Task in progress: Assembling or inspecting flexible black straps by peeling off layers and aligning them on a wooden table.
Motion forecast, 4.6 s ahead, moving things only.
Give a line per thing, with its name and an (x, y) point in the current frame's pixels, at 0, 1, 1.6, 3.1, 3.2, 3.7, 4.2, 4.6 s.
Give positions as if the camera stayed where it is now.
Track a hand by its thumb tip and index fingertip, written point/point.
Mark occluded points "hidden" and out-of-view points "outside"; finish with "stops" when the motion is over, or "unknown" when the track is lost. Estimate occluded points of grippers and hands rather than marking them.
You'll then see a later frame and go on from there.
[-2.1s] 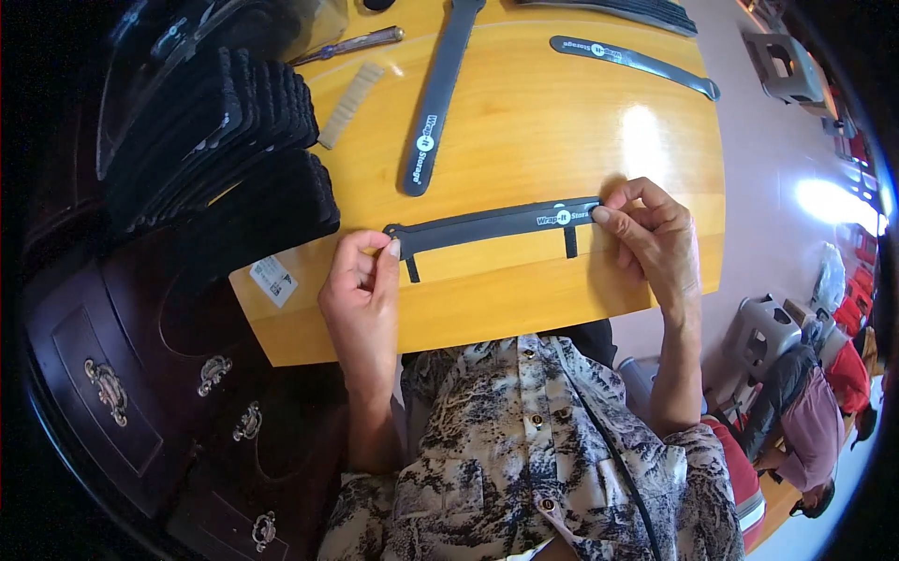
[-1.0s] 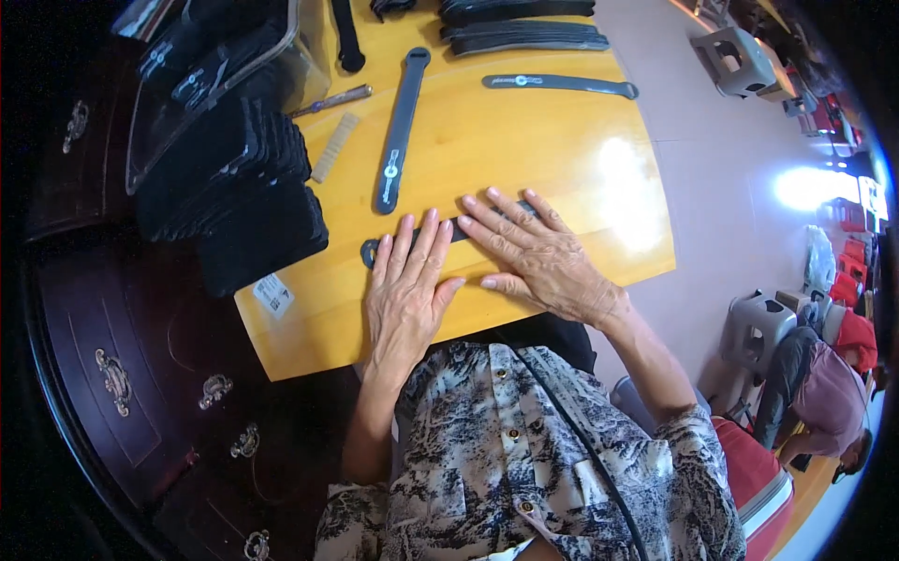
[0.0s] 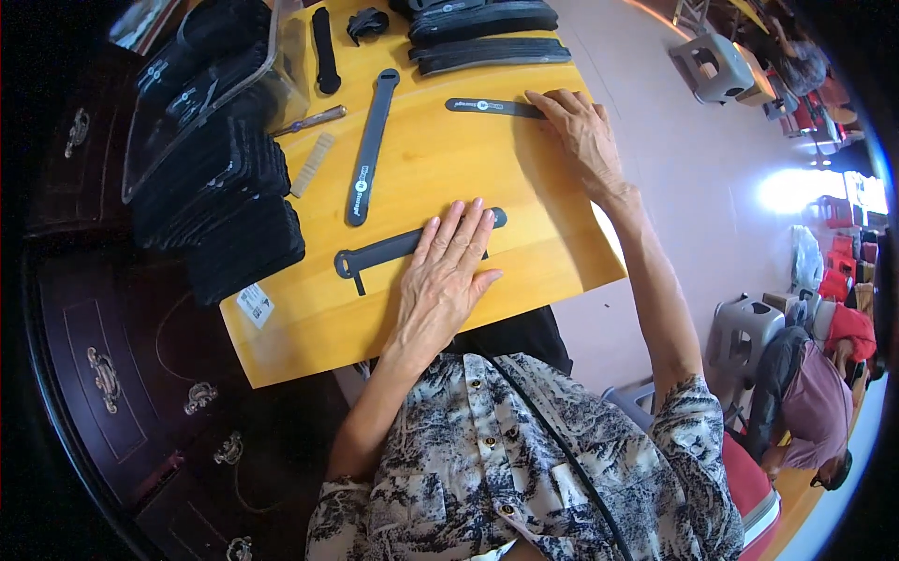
black strap with white logo: (523, 109) (540, 236) (443, 278) (422, 273) (423, 273) (423, 276) (428, 278) (434, 272)
left hand: (493, 276)/(491, 213) (479, 312)/(471, 265) (371, 316)/(376, 309) (359, 298)/(346, 297) (359, 298)/(346, 298) (359, 302)/(343, 301) (359, 302)/(348, 304) (351, 302)/(343, 303)
right hand: (546, 124)/(535, 96) (532, 234)/(527, 225) (551, 248)/(545, 252) (545, 248)/(550, 257) (545, 248)/(551, 258) (544, 250)/(549, 260) (542, 252)/(548, 263) (534, 253)/(540, 264)

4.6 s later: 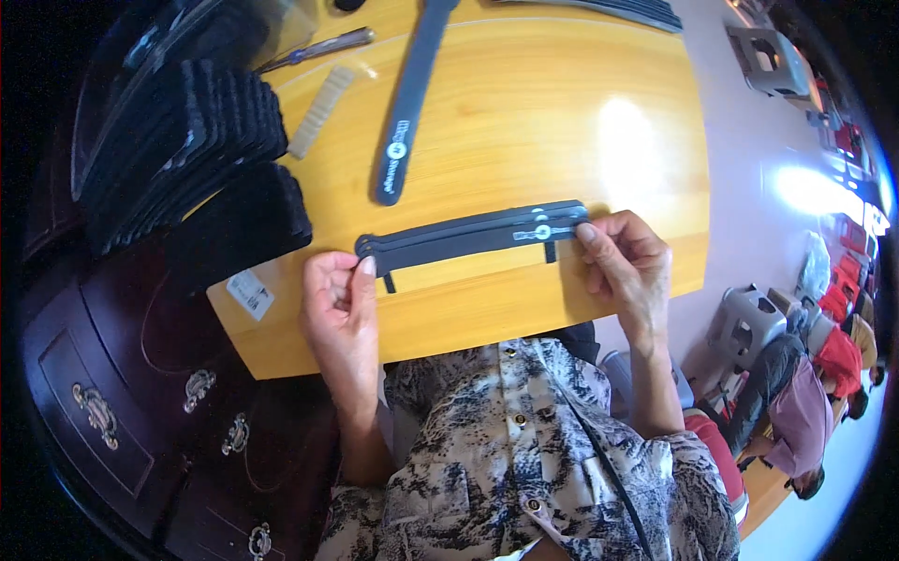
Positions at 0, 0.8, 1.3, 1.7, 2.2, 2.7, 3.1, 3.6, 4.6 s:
black strap with white logo: (475, 243) (484, 241) (484, 238) (482, 231) (468, 219) (476, 212) stops
layered black strap stack with white logo: (413, 87) (413, 87) (413, 87) (413, 87) (413, 87) (413, 87) (413, 87) (413, 87) (515, 259)
left hand: (366, 263)/(356, 265) (364, 260)/(353, 266) (365, 256)/(355, 260) (366, 248)/(360, 253) (364, 235)/(364, 236) (469, 257)/(465, 190) (475, 260)/(461, 189) (455, 218)/(438, 162) (427, 285)/(429, 252)
right hand: (585, 229)/(586, 239) (580, 226)/(585, 242) (580, 220)/(587, 239) (575, 210)/(585, 224) (569, 191)/(583, 199) (496, 263)/(486, 188) (500, 267)/(486, 190) (522, 237)/(524, 159) (599, 250)/(593, 182)

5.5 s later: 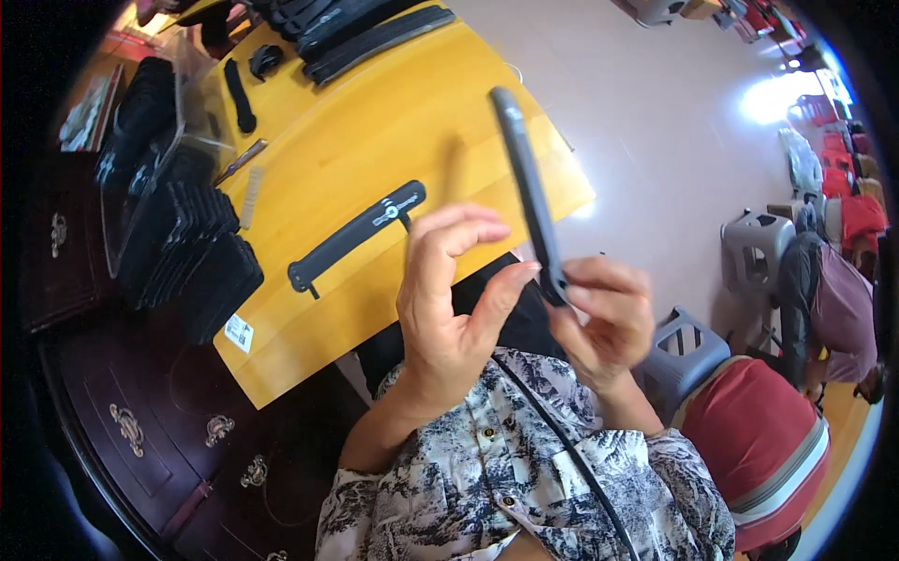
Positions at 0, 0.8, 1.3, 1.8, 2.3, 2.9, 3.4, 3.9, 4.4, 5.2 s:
layered black strap stack with white logo: (531, 194) (491, 170) (490, 172) (491, 171) (482, 167) (496, 178) (493, 171) (493, 165) (483, 164) (492, 162)
left hand: (530, 267)/(503, 226) (486, 261)/(476, 239) (494, 263)/(485, 250) (488, 263)/(484, 247) (486, 257)/(479, 242) (471, 263)/(466, 246) (452, 247)/(447, 233) (460, 242)/(456, 230) (467, 244)/(457, 229) (460, 234)/(461, 223)
right hand: (544, 306)/(577, 291) (509, 258)/(511, 248) (514, 260)/(518, 252) (509, 254)/(513, 250) (501, 247)/(510, 243) (481, 259)/(495, 260) (460, 248)/(479, 252) (472, 243)/(488, 244) (478, 237)/(494, 247) (466, 237)/(501, 243)

